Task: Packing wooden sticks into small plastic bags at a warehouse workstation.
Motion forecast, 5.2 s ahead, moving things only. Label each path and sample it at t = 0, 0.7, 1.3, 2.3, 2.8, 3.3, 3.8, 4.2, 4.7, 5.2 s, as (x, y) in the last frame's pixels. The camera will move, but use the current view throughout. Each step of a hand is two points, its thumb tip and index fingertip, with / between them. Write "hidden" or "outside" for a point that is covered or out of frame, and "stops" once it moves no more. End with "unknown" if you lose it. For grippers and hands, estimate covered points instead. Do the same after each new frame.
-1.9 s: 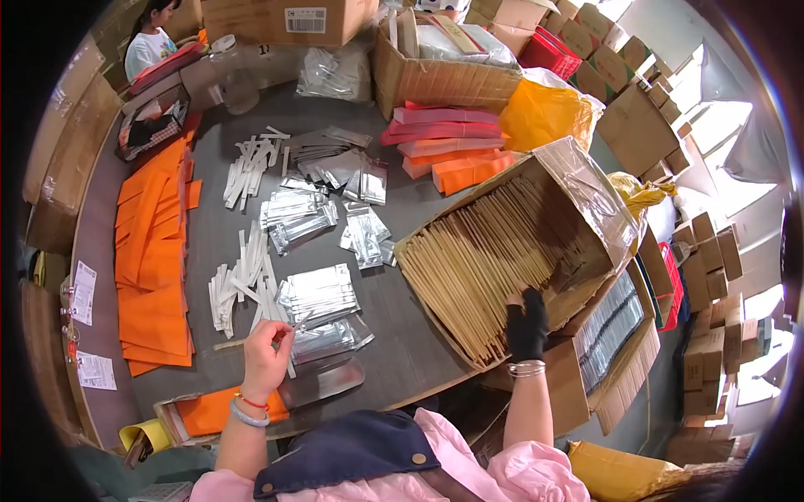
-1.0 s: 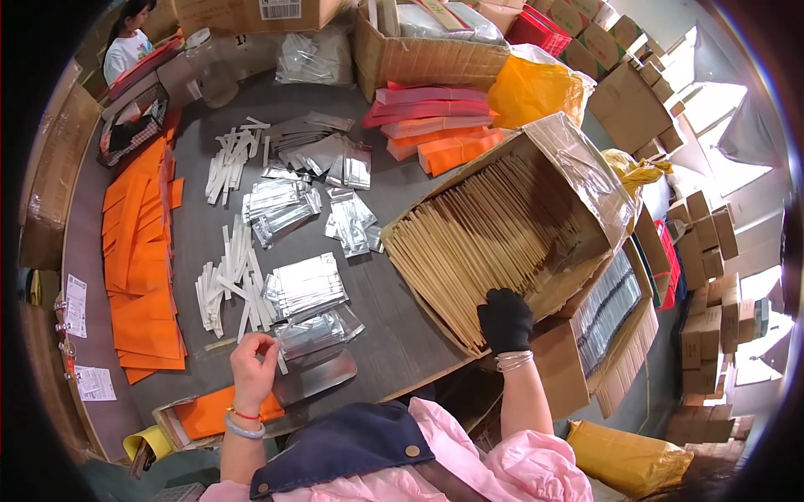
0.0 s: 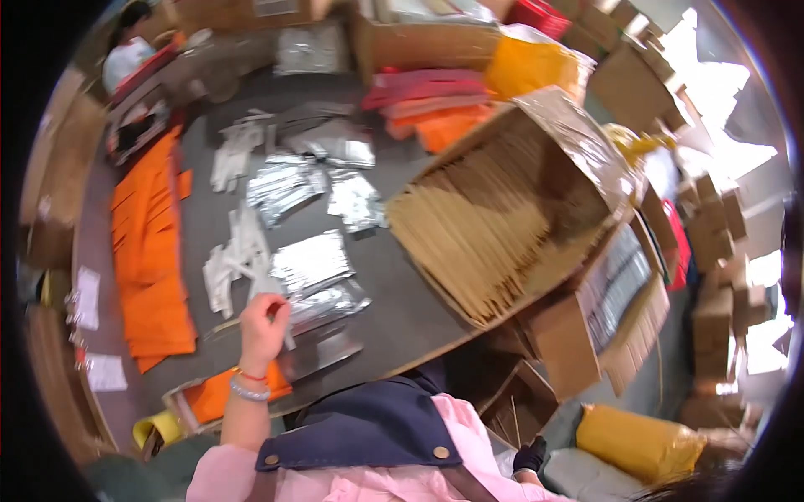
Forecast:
orange sleeve: (224, 393) (224, 393) (224, 393) (224, 393) (224, 393) (224, 393) (230, 384) (246, 381) (250, 382) (169, 317)
wooden stick: hidden hidden (371, 295) (534, 414) hidden hidden hidden hidden hidden hidden
wooden stick: hidden hidden (380, 299) (384, 351) hidden hidden hidden hidden hidden hidden
pair of wooden sticks: hidden hidden hidden hidden hidden hidden (359, 340) (340, 344) hidden hidden
silver foil packet: hidden (329, 239) (337, 348) (333, 348) (333, 348) (333, 348) (333, 348) (343, 349) hidden hidden
left hand: (285, 307)/(281, 304) (321, 253)/(313, 242) (319, 363)/(310, 345) (323, 347)/(327, 343) (319, 338)/(316, 320) (287, 353)/(284, 343) (309, 381)/(289, 346) (321, 381)/(304, 345) (307, 376)/(312, 361) (306, 365)/(265, 339)
right hand: (526, 443)/(534, 439) (525, 258)/(528, 251) (435, 306)/(420, 295) (545, 446)/(552, 437) (504, 266)/(507, 260) (515, 239)/(523, 234) (384, 339)/(369, 328) (362, 339)/(365, 332) (351, 370)/(335, 336) (363, 358)/(358, 321)

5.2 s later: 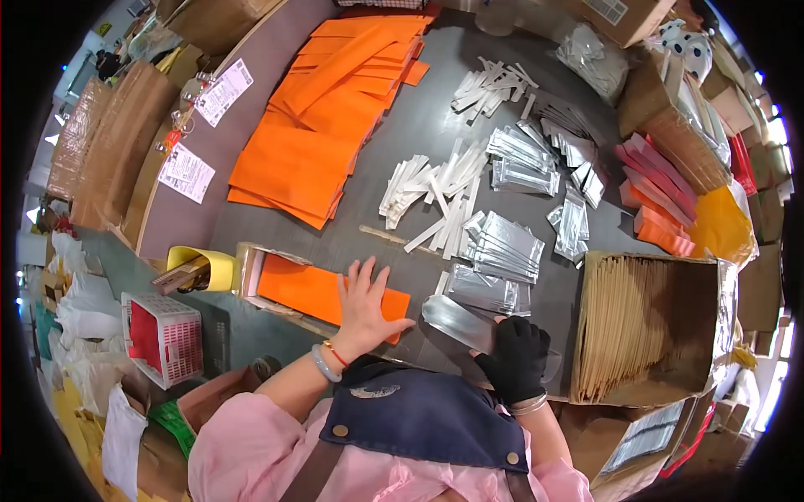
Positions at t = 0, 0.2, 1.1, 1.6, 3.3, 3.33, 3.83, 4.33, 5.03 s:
shiny metal guide plate: (471, 329) (460, 334) (455, 331) (455, 331) (455, 331) (455, 331) (455, 331) (455, 331) (492, 302)
orange sleeve: (324, 294) (324, 294) (324, 294) (324, 294) (324, 294) (324, 294) (315, 296) (344, 299) (296, 154)
pair of wooden sticks: hidden hidden hidden hidden (633, 344) (639, 346) (472, 341) hidden hidden
silver foil packet: hidden hidden hidden hidden (500, 233) (500, 245) (450, 337) hidden hidden
white paper strip: hidden hidden (405, 221) (404, 238) hidden hidden (447, 340) hidden hidden
left hand: (408, 320)/(389, 271) (405, 320)/(380, 268) (382, 229)/(382, 229) (383, 240)/(384, 239) (484, 235)/(484, 225) (477, 249)/(478, 238) (401, 339)/(413, 303) (421, 341)/(440, 302) (411, 297)/(411, 257)
right hand: (474, 354)/(498, 322) (464, 359)/(485, 325) (615, 371)/(619, 368) (610, 368)/(613, 370) (628, 361)/(634, 357) (634, 364)/(640, 360) (513, 367)/(511, 348) (445, 339)/(450, 320) (503, 339)/(531, 313)

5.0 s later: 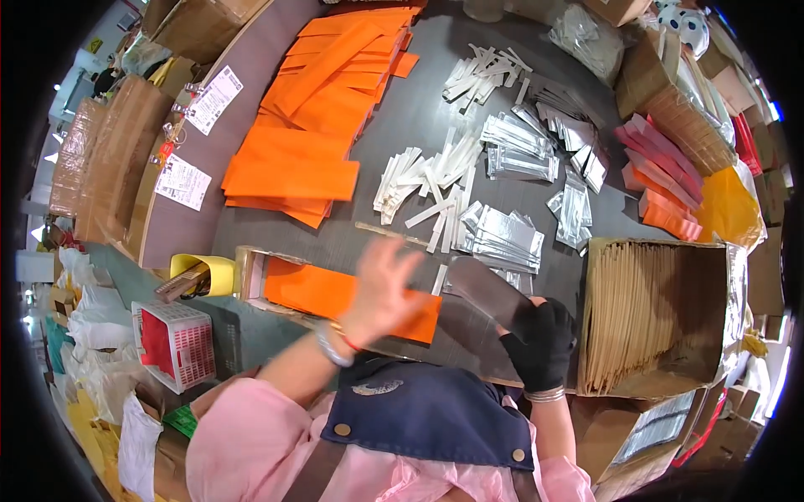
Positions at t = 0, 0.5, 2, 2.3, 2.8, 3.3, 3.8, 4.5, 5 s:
shiny metal guide plate: (495, 295) (473, 322) (470, 324) (470, 324) (470, 324) (476, 311) (468, 319) (453, 323) (453, 323)
orange sleeve: (333, 295) (333, 295) (333, 295) (333, 295) (341, 296) (323, 277) (298, 181) stops
pair of wooden sticks: hidden hidden (671, 315) (494, 306) (467, 319) hidden hidden hidden hidden
silver foil packet: hidden hidden (509, 247) (451, 322) (457, 326) hidden hidden hidden hidden
left hand: (413, 291)/(411, 252) (410, 313)/(384, 263) (481, 257)/(478, 248) (425, 325)/(431, 309) (419, 339)/(435, 301) (401, 305)/(409, 302) (404, 309)/(381, 261) (445, 231)/(434, 217) (471, 241)/(468, 239)
right hand: (507, 333)/(535, 306) (484, 348)/(504, 317) (645, 359)/(647, 355) (539, 344)/(539, 328) (498, 332)/(502, 323) (483, 346)/(500, 312) (474, 347)/(498, 314) (527, 318)/(543, 300) (630, 352)/(635, 347)

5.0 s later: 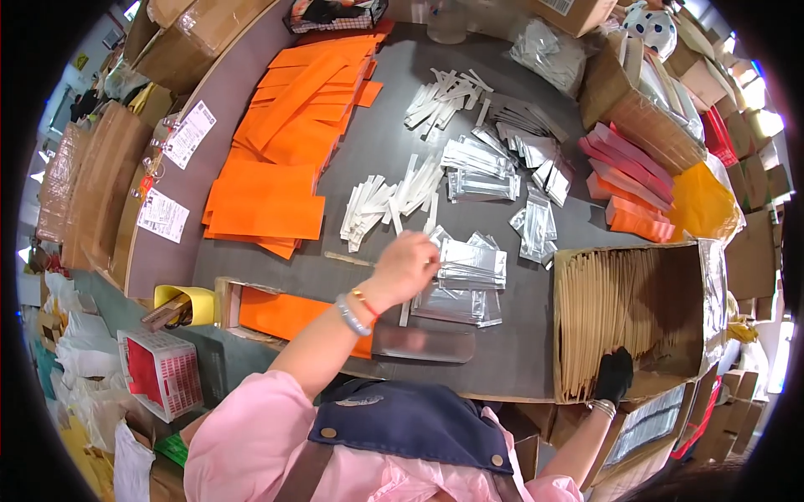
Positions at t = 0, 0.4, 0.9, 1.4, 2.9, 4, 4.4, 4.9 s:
shiny metal guide plate: (423, 343) (423, 343) (423, 343) (423, 343) (423, 343) (423, 343) (446, 332) (471, 320)
orange sleeve: (291, 318) (291, 318) (299, 322) (314, 324) (256, 193) stops
orange sleeve: hidden hidden hidden hidden (290, 319) (300, 320) (327, 326) (269, 239)
pair of wooden sticks: hidden (636, 314) (436, 345) hidden hidden hidden hidden hidden
pair of wooden sticks: hidden hidden hidden hidden hidden (444, 350) (426, 337) hidden
silver foil packet: (469, 256) (465, 260) (414, 345) hidden hidden hidden hidden hidden
white paper strip: hidden hidden (396, 263) (396, 263) (404, 256) (414, 345) hidden hidden
left hand: (432, 264)/(429, 262) (453, 274)/(451, 258) (378, 362)/(383, 322) (404, 350)/(419, 324) (393, 267)/(386, 266) (381, 356)/(383, 320) (403, 359)/(414, 320) (335, 274)/(339, 265)
right hand: (609, 354)/(614, 348) (621, 356)/(625, 352) (483, 363)/(477, 347) (419, 356)/(427, 333) (590, 341)/(605, 337) (489, 363)/(487, 346) (439, 349)/(444, 337) (465, 356)/(487, 327)

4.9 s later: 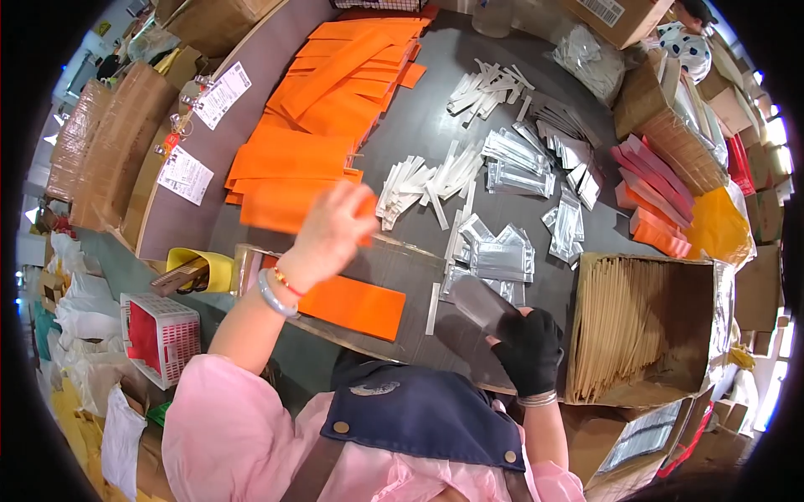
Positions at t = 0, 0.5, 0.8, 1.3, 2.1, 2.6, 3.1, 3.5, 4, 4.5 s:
shiny metal guide plate: (492, 310) (452, 335) (431, 326) (450, 331) (450, 331) (450, 331) (457, 329) (465, 330) (421, 324) (450, 330)
orange sleeve: (299, 207) (289, 182) (289, 182) (289, 182) (289, 182) (289, 182) (289, 182) hidden hidden hidden
orange sleeve: (339, 301) (339, 301) (339, 301) (339, 301) (339, 301) (354, 305) (333, 281) (268, 225) stops
pair of wooden sticks: hidden hidden hidden hidden (487, 318) (453, 328) hidden hidden hidden hidden
white paper strip: (432, 309) (432, 309) (434, 296) (476, 270) (439, 333) hidden hidden hidden hidden hidden
white paper strip: hidden hidden hidden hidden hidden hidden hidden hidden (437, 206) (430, 222)
left hand: (366, 250)/(372, 240) (402, 321)/(379, 268) (417, 306)/(428, 298) (454, 277)/(450, 270) (415, 341)/(421, 316) (406, 348)/(426, 310) (396, 321)/(409, 313) (395, 318)/(380, 268) (406, 309)/(393, 261) (426, 224)/(424, 225)
right hand: (486, 345)/(511, 318) (446, 358)/(467, 325) (449, 339)/(466, 310) (613, 357)/(621, 353) (533, 354)/(531, 338) (482, 339)/(487, 329) (465, 357)/(485, 329) (466, 356)/(491, 327) (413, 346)/(430, 309) (616, 349)/(626, 346)

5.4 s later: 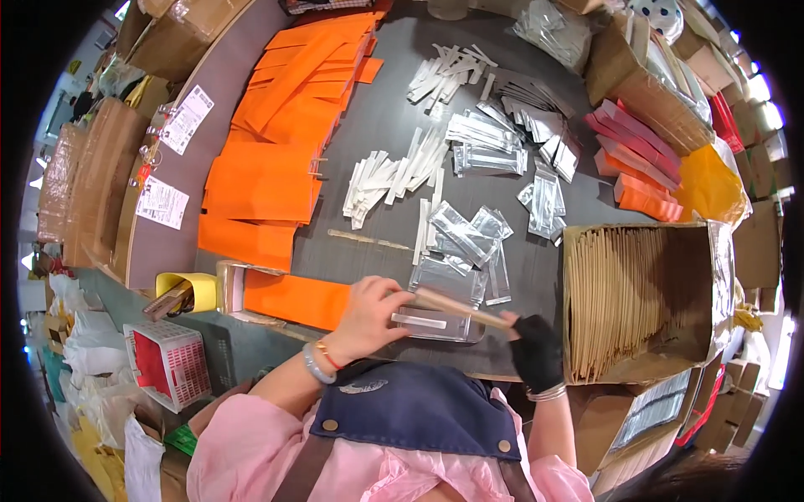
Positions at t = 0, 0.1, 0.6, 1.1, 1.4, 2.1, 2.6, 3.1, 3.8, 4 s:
shiny metal guide plate: (436, 324) (436, 324) (436, 324) (470, 300) (448, 319) (436, 324) stops
orange sleeve: (308, 302) (304, 303) (318, 307) (253, 191) (245, 199) stops
orange sleeve: hidden hidden hidden (293, 304) (293, 304) (293, 304) (293, 304) (293, 304) (313, 308) (319, 310)
pair of wooden sticks: (465, 310) (446, 327) hidden hidden hidden hidden hidden hidden hidden hidden
silver foil packet: (462, 233) (462, 233) (462, 233) (462, 233) (462, 233) (462, 233) (460, 243) (438, 324) hidden hidden
white paper strip: hidden hidden hidden hidden (420, 245) (421, 226) (428, 271) (436, 320) hidden hidden
left hand: (404, 333)/(405, 305) (390, 337)/(392, 299) (421, 331)/(434, 300) (328, 249)/(332, 226) (387, 320)/(356, 269) (416, 239)/(402, 235) (447, 241)/(451, 230) (420, 323)/(425, 307) (419, 334)/(430, 299) (407, 331)/(414, 327)
right hand: (516, 332)/(511, 318) (494, 340)/(487, 327) (429, 333)/(442, 314) (478, 333)/(501, 304) (455, 345)/(476, 314) (546, 315)/(563, 302) (612, 331)/(616, 330) (556, 324)/(554, 314) (434, 334)/(441, 319) (445, 341)/(458, 310)

